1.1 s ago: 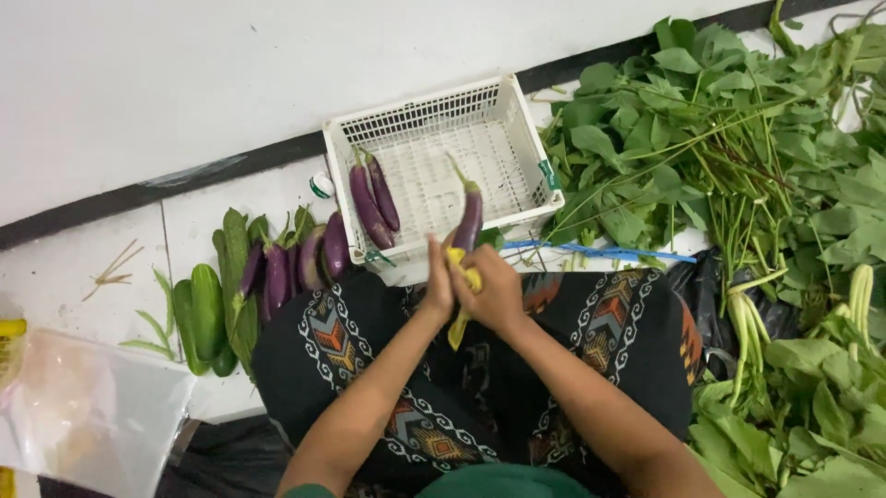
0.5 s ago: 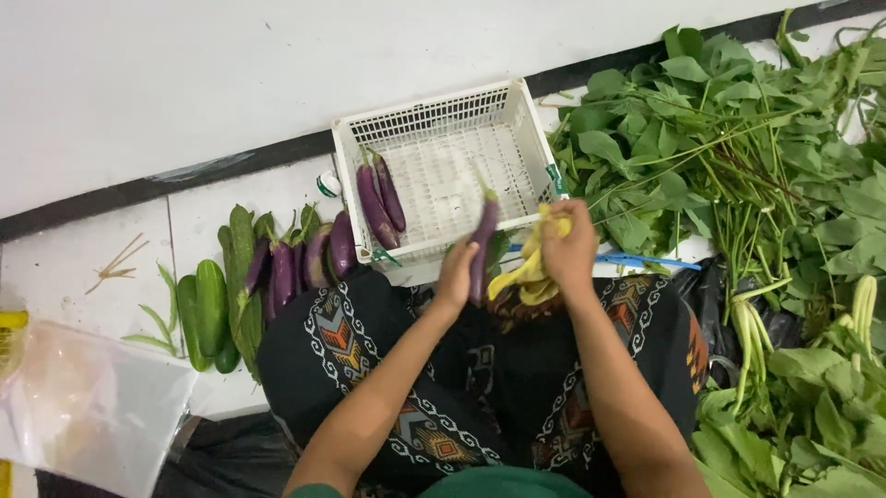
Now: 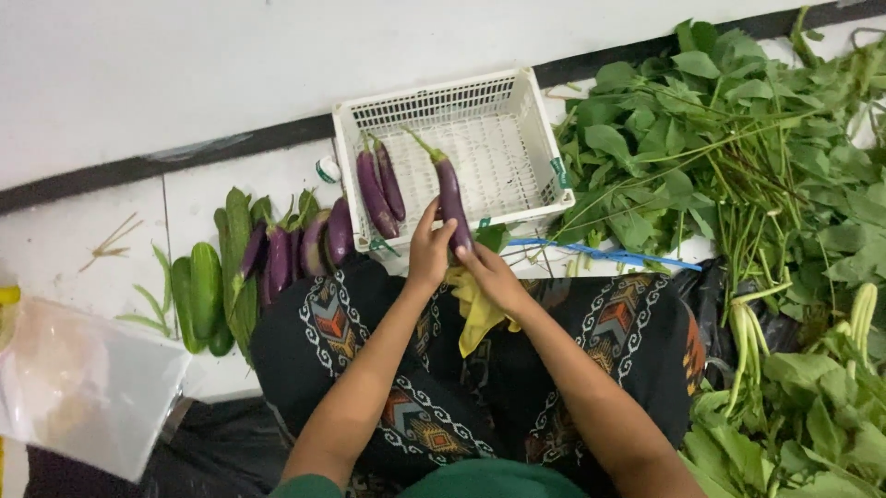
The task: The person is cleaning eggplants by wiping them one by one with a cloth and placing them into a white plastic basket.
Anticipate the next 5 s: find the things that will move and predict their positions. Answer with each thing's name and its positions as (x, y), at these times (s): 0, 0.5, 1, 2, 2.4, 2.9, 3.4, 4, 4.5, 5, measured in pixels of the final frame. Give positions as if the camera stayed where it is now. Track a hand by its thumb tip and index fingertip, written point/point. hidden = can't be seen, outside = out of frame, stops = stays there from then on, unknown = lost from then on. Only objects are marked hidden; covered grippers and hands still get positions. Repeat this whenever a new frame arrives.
slender purple eggplant: (451, 201) (441, 197) (395, 199) (470, 213) stops
plump purple eggplant: (277, 261) (277, 261) (266, 270) (390, 198) (553, 166) (663, 9) outside outside (497, 195) (438, 232)
yellow cloth: (478, 310) (453, 292) (420, 256) (398, 279) (516, 250) (596, 114) (607, 42) (600, 40) (486, 282) (504, 276)
left hand: (451, 217)/(440, 195) (401, 221)/(384, 205) (236, 257)/(229, 256) (398, 213)/(363, 191) (476, 247)/(474, 228) (468, 230)/(471, 223) (462, 229)/(467, 224) (465, 230)/(469, 225) (461, 219)/(473, 203) (439, 223)/(433, 202)
right hand: (452, 250)/(455, 248) (429, 218)/(445, 243) (358, 219)/(394, 226) (389, 249)/(399, 219) (532, 196)/(550, 178) (641, 56)/(662, 35) outside outside (495, 218)/(504, 208) (505, 210)/(492, 220)

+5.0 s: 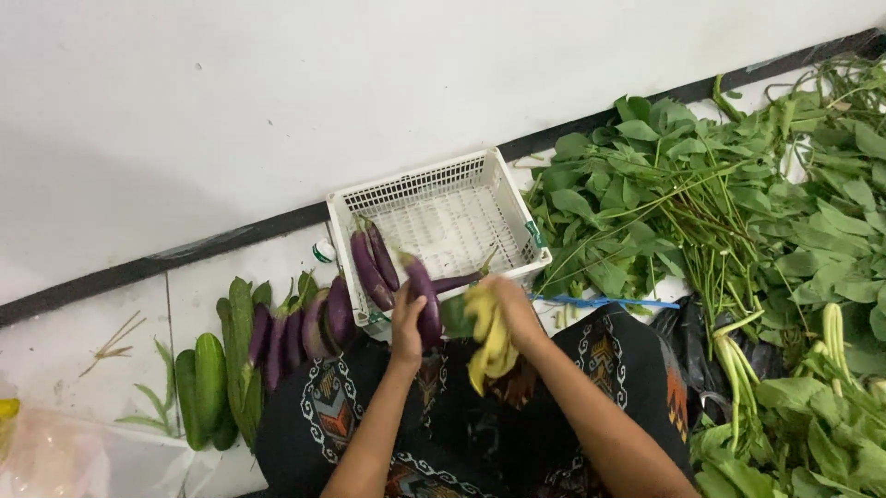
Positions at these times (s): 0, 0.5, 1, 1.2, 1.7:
plump purple eggplant: (424, 302) (434, 305) (446, 298) (444, 296) (446, 306)
yellow cloth: (487, 333) (431, 338) (451, 339) (451, 337) (451, 307)
left hand: (422, 294)/(414, 275) (421, 294)/(432, 306) (441, 301)/(446, 286) (438, 302)/(448, 292) (453, 307)/(452, 287)
right hand: (478, 275)/(469, 285) (422, 365)/(425, 339) (440, 352)/(456, 336) (442, 342)/(459, 327) (448, 326)/(452, 285)

